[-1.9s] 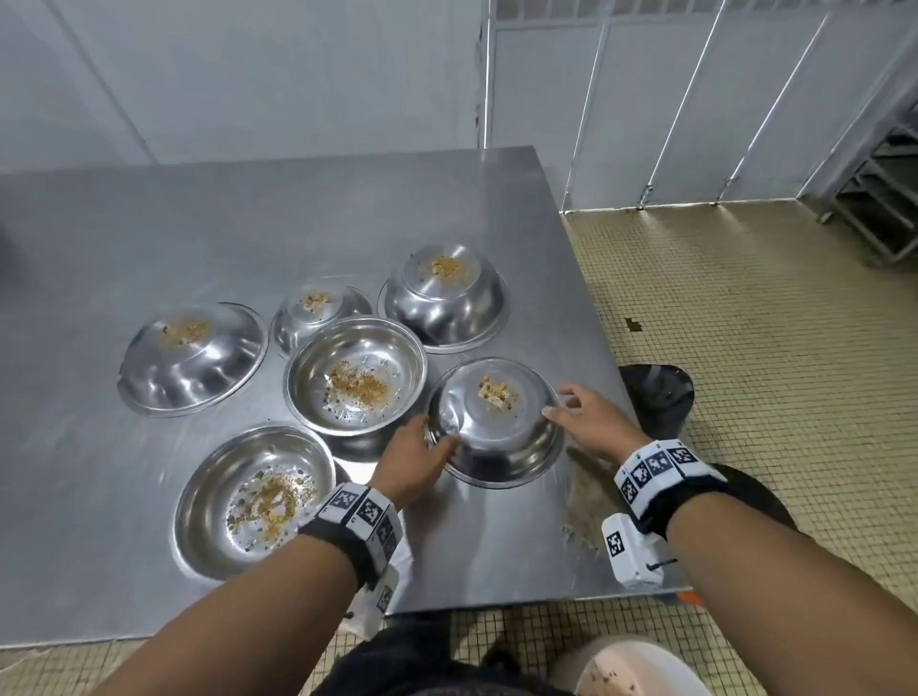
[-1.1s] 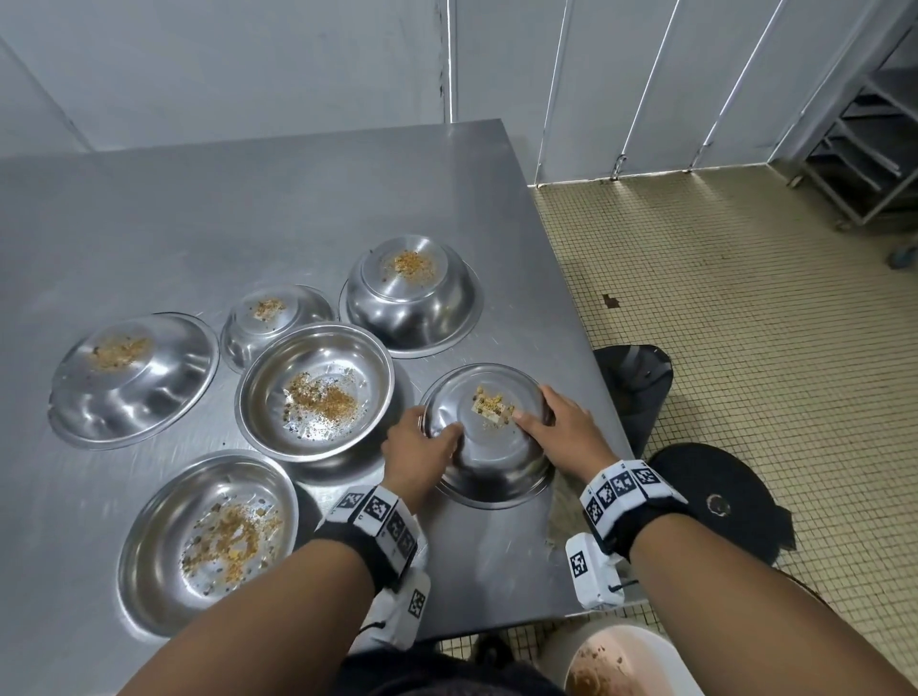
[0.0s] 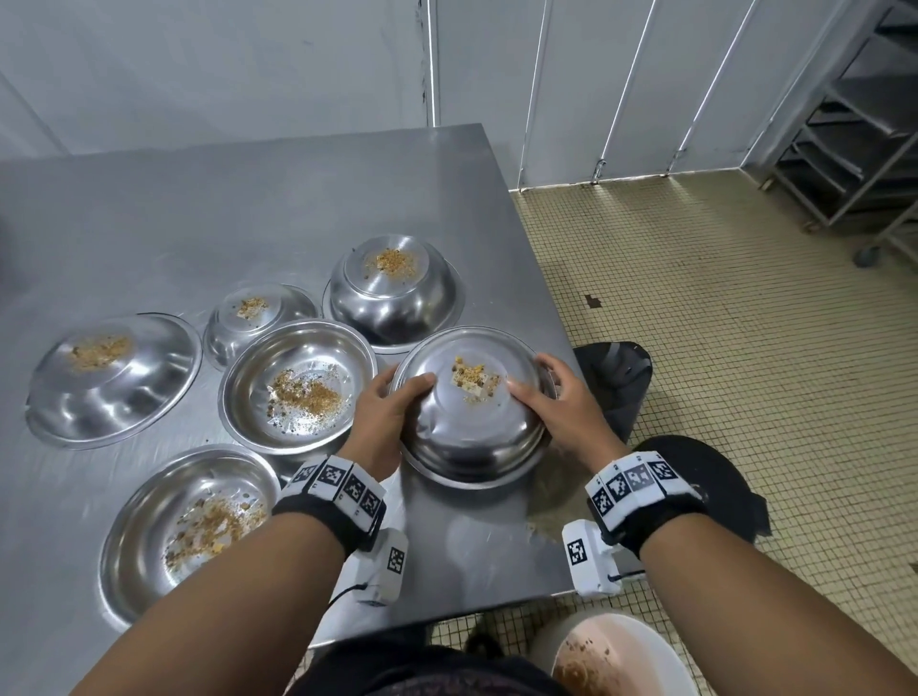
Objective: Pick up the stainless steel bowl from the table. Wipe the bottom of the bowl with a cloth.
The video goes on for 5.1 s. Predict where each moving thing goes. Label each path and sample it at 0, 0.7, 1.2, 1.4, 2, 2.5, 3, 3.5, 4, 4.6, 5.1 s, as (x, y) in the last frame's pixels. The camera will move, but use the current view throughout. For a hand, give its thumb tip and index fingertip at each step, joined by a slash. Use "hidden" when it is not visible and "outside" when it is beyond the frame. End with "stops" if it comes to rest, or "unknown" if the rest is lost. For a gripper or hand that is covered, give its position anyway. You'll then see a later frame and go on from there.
stainless steel bowl with barcode sticker: (472, 406) (446, 466) (449, 474) (454, 477) (454, 471) (444, 478) (443, 482) (433, 496) (461, 556) outside outside
grey-brown cloth: (556, 495) (556, 495) (556, 495) (559, 491) (561, 446) (547, 460) (558, 464) (567, 469) (614, 580) outside outside
left hand: (440, 375)/(418, 365) (409, 438)/(396, 438) (406, 444)/(396, 436) (416, 445)/(391, 433) (419, 444)/(396, 451) (408, 453)/(385, 454) (408, 459)/(385, 455) (394, 472)/(378, 463) (430, 515)/(415, 500) (543, 644)/(525, 608) outside
right hand: (511, 378)/(537, 352) (571, 476)/(578, 472) (557, 456)/(565, 460) (556, 452)/(570, 464) (578, 395)/(565, 413) (550, 426)/(556, 458) (547, 430)/(551, 429) (574, 425)/(559, 431) (629, 545)/(657, 513) outside outside

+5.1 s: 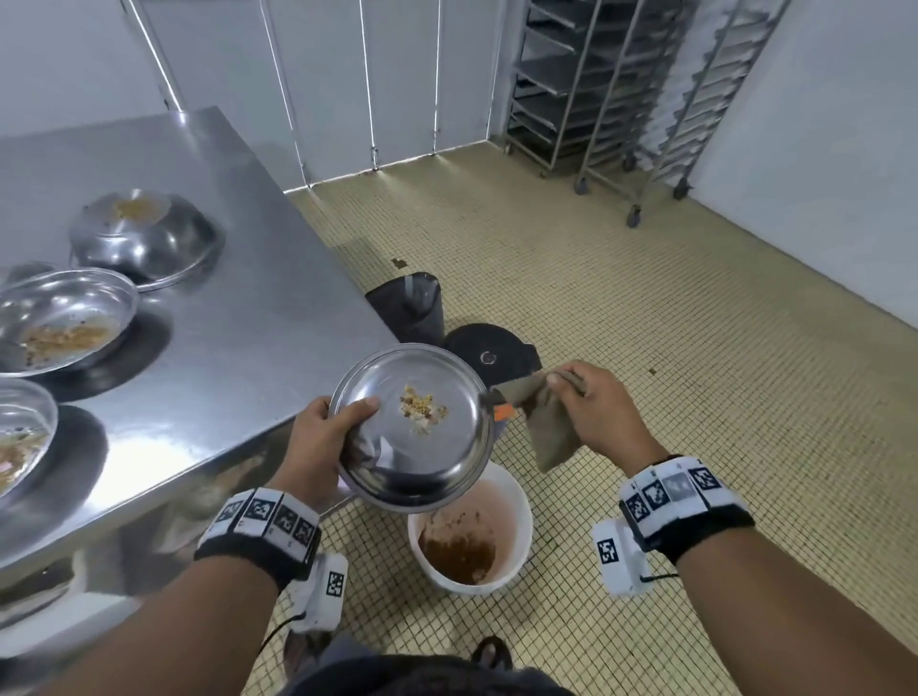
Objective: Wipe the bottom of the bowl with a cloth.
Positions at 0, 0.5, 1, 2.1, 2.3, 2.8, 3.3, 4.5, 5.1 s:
stainless steel bowl with barcode sticker: (413, 426) (424, 426) (428, 414) (456, 411) (463, 411) (461, 396) (457, 402) (453, 382) (456, 378)
grey-brown cloth: (546, 415) (522, 405) (529, 388) (528, 381) (507, 387) (525, 402) (480, 405) (495, 431) (501, 390)
left hand: (374, 399)/(362, 405) (398, 397)/(378, 398) (404, 385)/(384, 388) (459, 392)/(427, 377) (463, 395)/(434, 380) (465, 382)/(436, 369) (454, 379)/(426, 368) (451, 355)/(422, 355) (451, 354)/(426, 354)
right hand: (552, 375)/(548, 384) (529, 377)/(525, 375) (543, 366)/(545, 385) (538, 362)/(532, 366) (509, 377)/(501, 368) (537, 381)/(526, 383) (483, 427)/(469, 396) (497, 439)/(490, 411) (499, 408)/(496, 377)

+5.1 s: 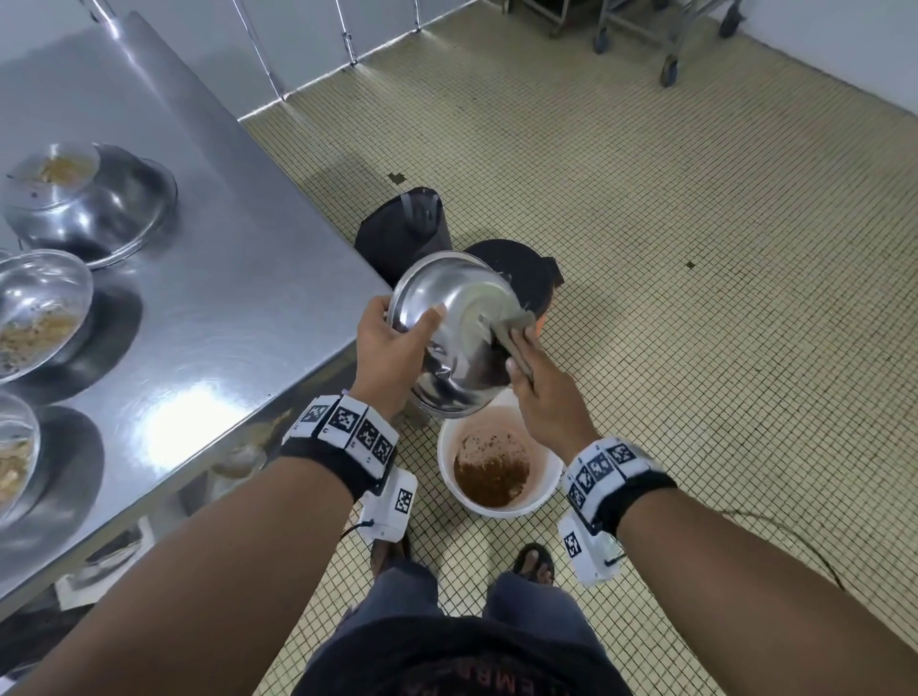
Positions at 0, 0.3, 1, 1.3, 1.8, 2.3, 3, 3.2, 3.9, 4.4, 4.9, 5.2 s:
stainless steel bowl with barcode sticker: (453, 333) (454, 335) (461, 353) (472, 362) (465, 366) (464, 345) (479, 360) (472, 345) (465, 333) (457, 334) (458, 349) (452, 348)
grey-brown cloth: (509, 339) (534, 334) (491, 347) (512, 345) (515, 350) (513, 381) (507, 307) (489, 338) (504, 302) (513, 338) (491, 296) (481, 283)
left hand: (443, 306)/(414, 309) (446, 307)/(415, 307) (446, 320)/(425, 321) (452, 332)/(436, 325) (446, 336)/(430, 325) (433, 307)/(419, 310) (461, 324)/(448, 319) (445, 307)/(434, 304) (430, 292)/(431, 300) (406, 288)/(410, 301) (452, 325)/(430, 315) (445, 321)/(420, 302)
right hand: (508, 361)/(502, 323) (530, 337)/(526, 309) (493, 365)/(508, 322) (503, 368)/(518, 327) (512, 363)/(529, 323) (507, 398)/(521, 353) (499, 322)/(515, 284) (476, 362)/(502, 309) (492, 325)/(522, 274) (510, 343)/(540, 302) (500, 296)/(494, 256) (479, 254)/(470, 234)

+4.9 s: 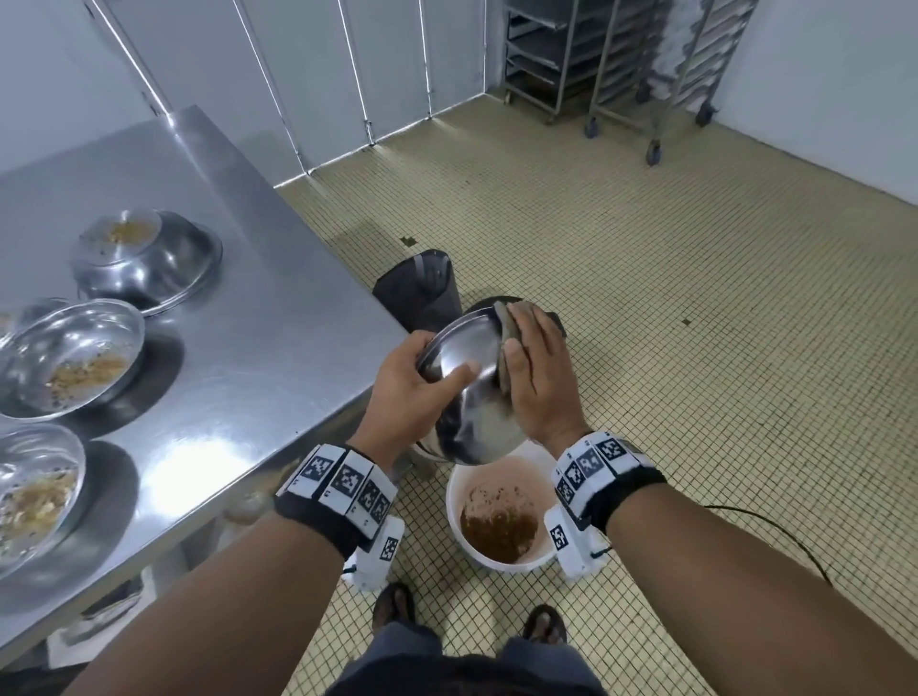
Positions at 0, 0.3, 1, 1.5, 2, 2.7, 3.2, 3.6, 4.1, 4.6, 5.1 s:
stainless steel bowl with barcode sticker: (478, 385) (473, 383) (452, 381) (462, 343) (480, 354) (507, 348) (517, 325) (520, 329) (525, 338) (515, 340) (512, 337)
grey-brown cloth: (506, 339) (499, 327) (510, 337) (540, 303) (555, 311) (560, 299) (602, 286) (595, 280) (567, 281) (555, 275) (571, 293)
left hand: (474, 362)/(454, 354) (469, 358)/(448, 342) (421, 304)/(427, 312) (395, 257)/(394, 299) (453, 254)/(455, 281) (501, 248)/(500, 269) (464, 225)/(471, 257) (478, 230)/(482, 260) (498, 247)/(491, 279) (498, 247)/(492, 275) (486, 242)/(484, 266)
right hand: (515, 338)/(509, 305) (498, 302)/(489, 286) (478, 291)/(492, 322) (521, 246)/(526, 291) (536, 264)/(531, 296) (544, 249)/(560, 289) (588, 227)/(577, 263) (582, 230)/(571, 262) (553, 241)/(562, 277) (537, 247)/(535, 243) (556, 251)/(561, 286)

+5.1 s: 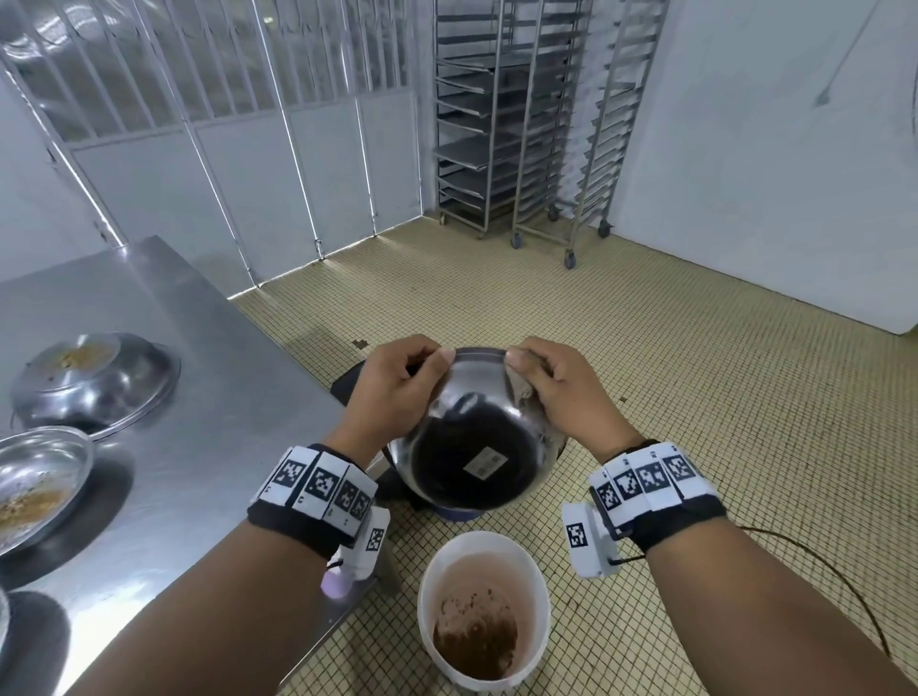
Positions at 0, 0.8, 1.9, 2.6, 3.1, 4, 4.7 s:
stainless steel bowl with barcode sticker: (476, 428) (481, 415) (469, 425) (469, 418) (462, 412) (463, 420) (465, 424)
grey-brown cloth: (521, 386) (532, 381) (503, 381) (527, 383) (532, 388) (511, 383) (501, 379)
left hand: (447, 350)/(447, 369) (442, 339)/(440, 361) (443, 350)/(442, 371) (418, 343)/(422, 369) (419, 334)/(423, 360) (439, 343)/(436, 359) (439, 350)/(427, 369)
right hand: (505, 354)/(512, 381) (518, 336)/(518, 364) (494, 347)/(495, 368) (513, 340)/(508, 366) (517, 342)/(509, 368) (498, 344)/(500, 370) (490, 341)/(494, 370)

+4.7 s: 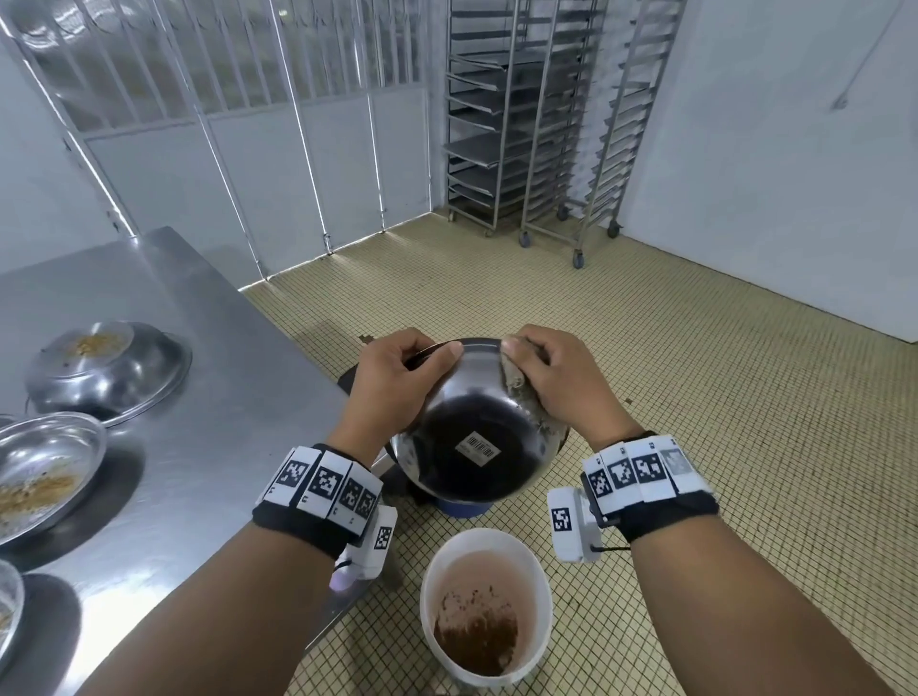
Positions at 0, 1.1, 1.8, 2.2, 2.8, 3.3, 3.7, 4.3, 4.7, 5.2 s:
stainless steel bowl with barcode sticker: (478, 420) (475, 423) (464, 414) (477, 421) (469, 407) (470, 402) (468, 390) (469, 397) (466, 392) (461, 392)
grey-brown cloth: (515, 376) (515, 378) (525, 385) (513, 373) (539, 389) (540, 381) (550, 380) (537, 369) (534, 365) (540, 379)
left hand: (454, 345)/(441, 364) (452, 352)/(442, 364) (438, 340)/(428, 353) (458, 348)/(446, 359) (434, 329)/(425, 346) (433, 329)/(424, 344) (419, 319)/(416, 336) (442, 321)/(434, 335) (433, 316)/(425, 329) (416, 317)/(410, 333)
right hand: (505, 338)/(507, 367) (503, 341)/(506, 370) (510, 336)/(511, 370) (501, 339)/(504, 365) (530, 338)/(523, 369) (528, 331)/(526, 365) (539, 326)/(527, 354) (522, 325)/(516, 353) (520, 319)/(520, 350) (529, 325)/(523, 356)

